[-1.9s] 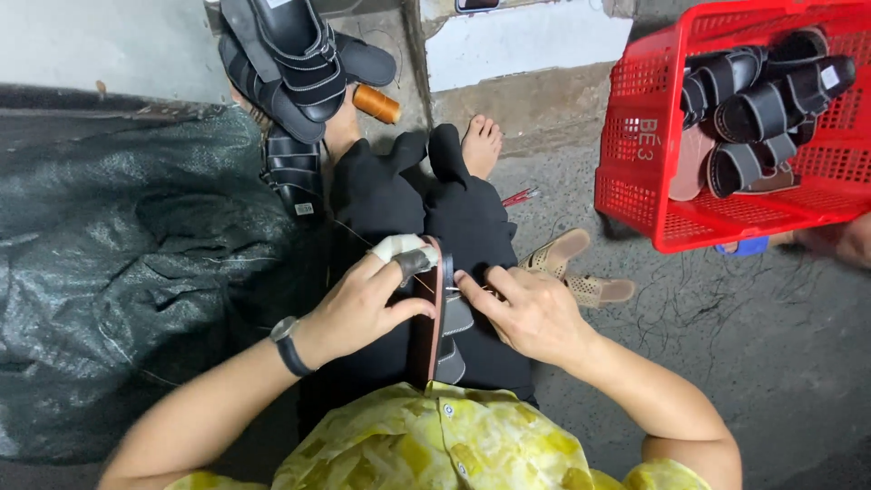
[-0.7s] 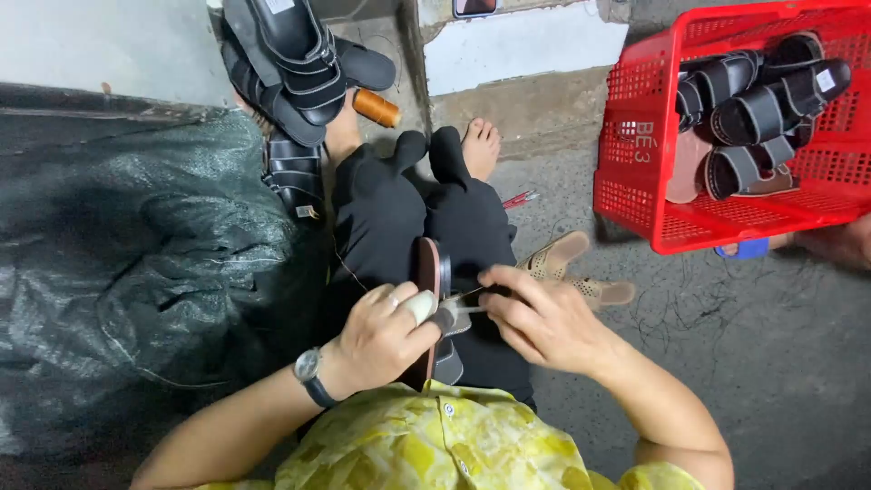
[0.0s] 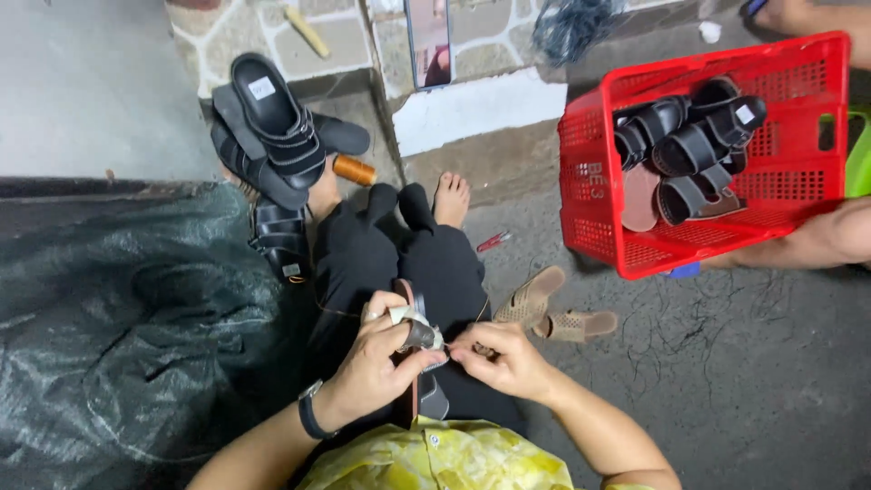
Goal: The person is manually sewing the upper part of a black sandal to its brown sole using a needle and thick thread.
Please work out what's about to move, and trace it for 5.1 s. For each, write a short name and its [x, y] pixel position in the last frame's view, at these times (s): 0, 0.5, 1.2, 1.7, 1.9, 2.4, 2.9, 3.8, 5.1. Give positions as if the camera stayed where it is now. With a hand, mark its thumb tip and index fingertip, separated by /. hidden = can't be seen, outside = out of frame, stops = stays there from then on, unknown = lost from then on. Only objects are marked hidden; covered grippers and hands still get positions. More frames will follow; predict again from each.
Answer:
black sandal with brown sole: [421, 354] [418, 362] [418, 338] [412, 331] [411, 339] [400, 332] [404, 333] [417, 337] [413, 334]
sewing awl needle: [463, 350] [466, 388] [441, 322] [426, 302] [427, 309] [431, 305] [457, 319] [450, 328] [440, 298]
thick orange thread: [442, 348] [459, 370] [406, 295] [395, 305] [394, 312] [315, 322] [330, 306] [421, 314] [323, 310]
left hand: [445, 355]/[429, 345] [438, 385]/[415, 339] [384, 268]/[383, 309] [382, 288]/[381, 263] [420, 330]/[408, 284] [400, 331]/[405, 330] [426, 324]/[414, 335] [391, 287]/[394, 308] [403, 330]/[413, 316]
right hand: [453, 352]/[452, 352] [487, 403]/[486, 408] [453, 328]/[437, 321] [450, 306]/[430, 296] [448, 311]/[433, 302] [442, 317]/[433, 297] [495, 323]/[455, 313] [455, 334]/[442, 309] [444, 306]/[433, 289]

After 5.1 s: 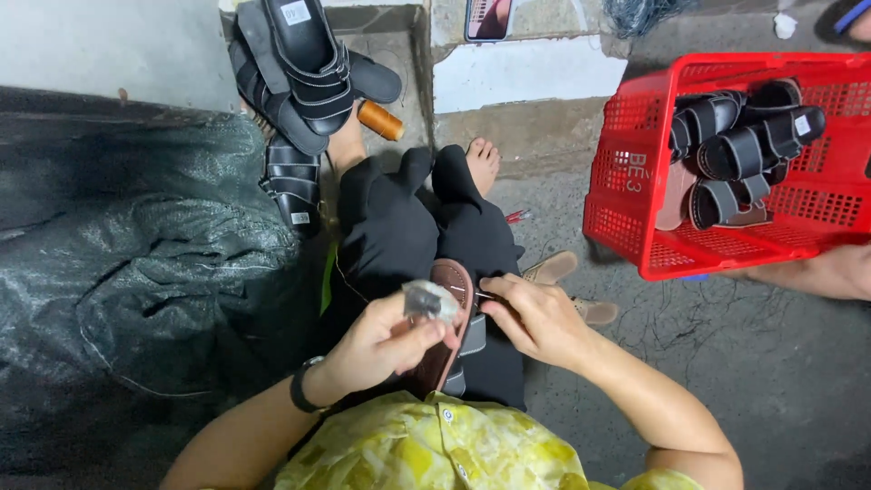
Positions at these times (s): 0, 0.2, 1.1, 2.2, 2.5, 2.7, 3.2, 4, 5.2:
black sandal with brown sole: [450, 329] [448, 333] [466, 338] [463, 328] [467, 337] [456, 351] [464, 400] [462, 344] hidden
sewing awl needle: [483, 295] [472, 298] [488, 309] [483, 300] [484, 302] [475, 307] [497, 432] [480, 366] hidden
thick orange thread: [357, 291] [357, 288] [386, 287] [448, 242] [402, 254] [433, 304] [341, 385] [358, 390] hidden
left hand: [442, 324]/[452, 311] [447, 302]/[438, 278] [487, 342]/[460, 331] [436, 132]/[431, 201] [370, 165]/[351, 160] [451, 330]/[442, 279] [499, 451]/[492, 413] [461, 426]/[465, 417] unknown
right hand: [487, 305]/[477, 284] [483, 308]/[473, 287] [513, 315]/[496, 297] [494, 299]/[479, 301] [520, 305]/[482, 291] [513, 311]/[480, 303] [514, 430]/[502, 422] [486, 374]/[487, 363] unknown

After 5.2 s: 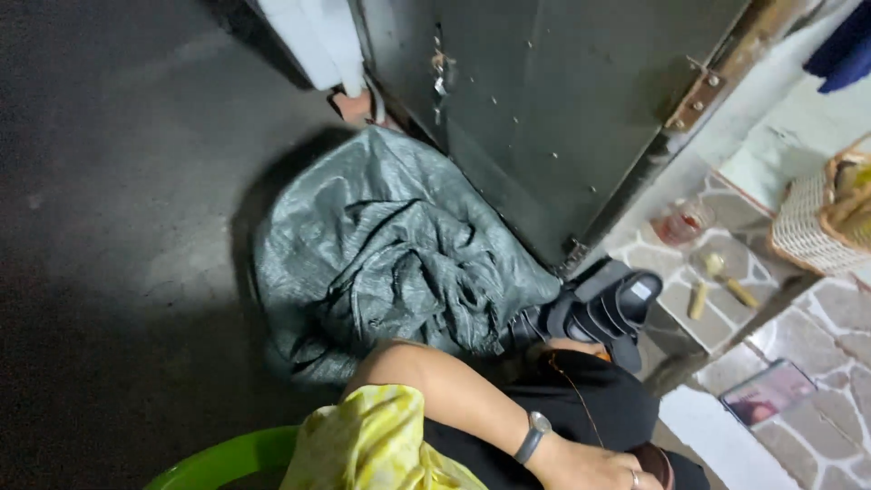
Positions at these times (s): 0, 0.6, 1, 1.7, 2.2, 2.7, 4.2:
black sandal with brown sole: hidden outside [656, 485] [723, 472] [711, 470] [692, 476] [683, 474]
thick orange thread: hidden [591, 395] outside [667, 483] [678, 462] [633, 407] outside

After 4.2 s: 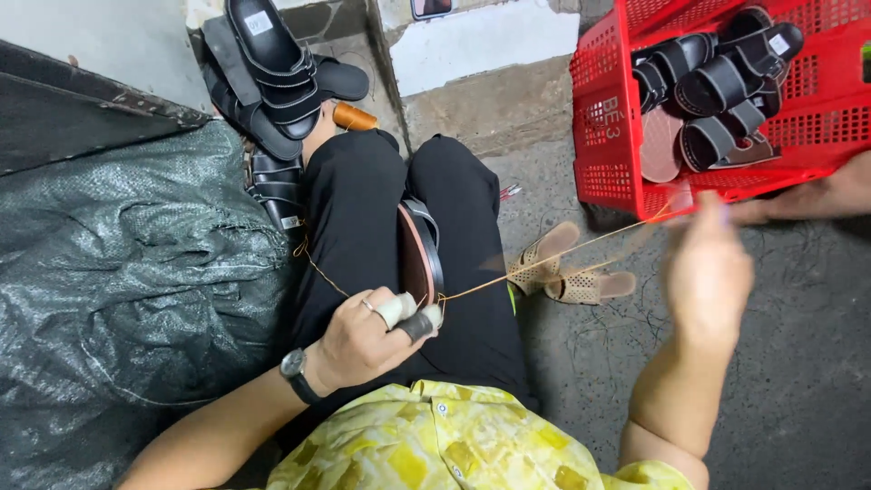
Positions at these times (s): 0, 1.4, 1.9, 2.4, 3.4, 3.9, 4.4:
black sandal with brown sole: [419, 253] [421, 256] [419, 256] [414, 251] [411, 284] stops
sewing awl needle: [685, 211] [445, 288] [441, 289] [483, 288] [458, 382] [471, 313] [424, 343]
thick orange thread: [490, 282] [409, 293] [309, 293] [327, 278] [437, 346] [382, 304] [338, 312]
left hand: [436, 328]/[407, 324] [427, 301]/[405, 283] [410, 295]/[411, 290] [443, 305]/[429, 318] [379, 349]/[388, 354] [312, 185]/[322, 201] [423, 352]/[397, 309]
right hand: [679, 241]/[684, 201] [462, 294]/[452, 284] [461, 300]/[443, 281] [512, 311]/[474, 295] [451, 362]/[443, 348] [472, 324]/[466, 274] [459, 342]/[427, 333]

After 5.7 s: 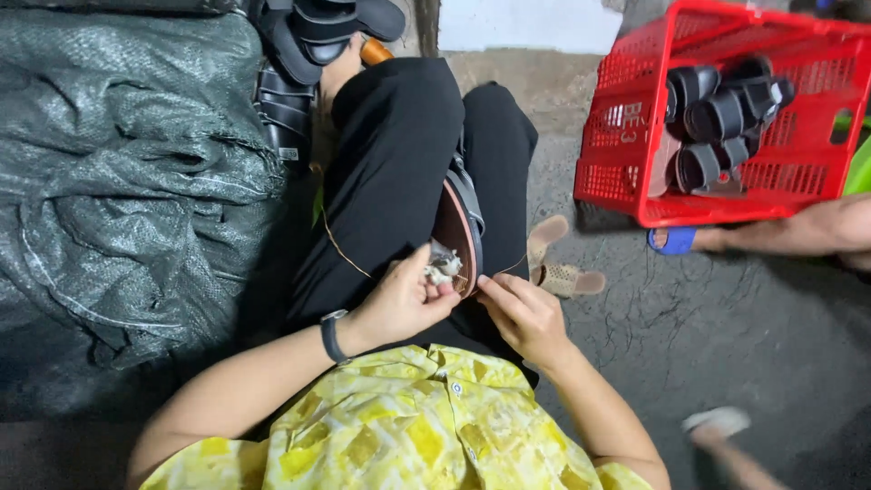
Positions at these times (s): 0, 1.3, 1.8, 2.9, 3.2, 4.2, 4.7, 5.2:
sewing awl needle: [474, 284] hidden [491, 318] [474, 282] [473, 297] [476, 302] [492, 296] [484, 293]
thick orange thread: [348, 259] [492, 284] [477, 297] [379, 227] [353, 269] [383, 262] [461, 305] [450, 225]
left hand: [452, 290]/[442, 270] [447, 334]/[425, 337] [464, 221]/[477, 249] [475, 294]/[464, 260] [461, 335]/[451, 329] [463, 316]/[441, 329] [438, 308]/[412, 294] [450, 102]/[455, 144]
right hand: [484, 295]/[478, 279] [663, 270]/[657, 260] [483, 301]/[476, 271] [477, 290]/[477, 274] [473, 307]/[479, 286] [507, 313]/[488, 296] [511, 319]/[507, 274] [477, 278]/[471, 252]

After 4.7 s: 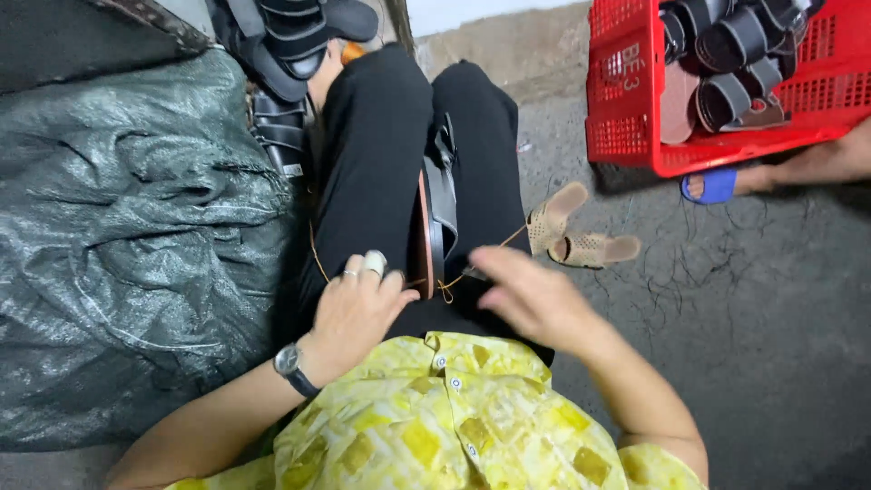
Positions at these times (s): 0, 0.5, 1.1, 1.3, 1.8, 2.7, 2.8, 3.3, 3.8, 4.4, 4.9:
black sandal with brown sole: [437, 215] [439, 200] [448, 209] [439, 189] [441, 227] [444, 225] [446, 223] [441, 230] [443, 229] [441, 220] [443, 221]
sewing awl needle: [472, 274] [459, 272] [457, 270] [460, 279] [445, 298] [739, 235] [688, 232] [457, 308] [542, 269] [463, 302] [453, 284]
thick orange thread: [444, 287] [415, 209] [363, 228] [349, 233] [329, 286] [454, 306] [455, 305] [446, 313] [447, 306] [407, 237] [353, 244]
left hand: [422, 293]/[395, 283] [389, 86]/[407, 127] [458, 280]/[439, 240] [460, 294]/[439, 253] [424, 300]/[418, 284] [439, 323]/[412, 338] [438, 319]/[409, 337] [441, 333]/[421, 344] [413, 313]/[389, 305] [369, 114]/[390, 147] [450, 302]/[437, 256]
right hand: [496, 294]/[484, 249] [451, 257]/[439, 232] [479, 278]/[457, 258] [463, 291]/[463, 281] [452, 308]/[449, 291] [678, 252]/[693, 240] [664, 256]/[663, 250] [488, 315]/[467, 298] [561, 298]/[546, 272] [457, 291]/[444, 265] [485, 297]/[460, 275]

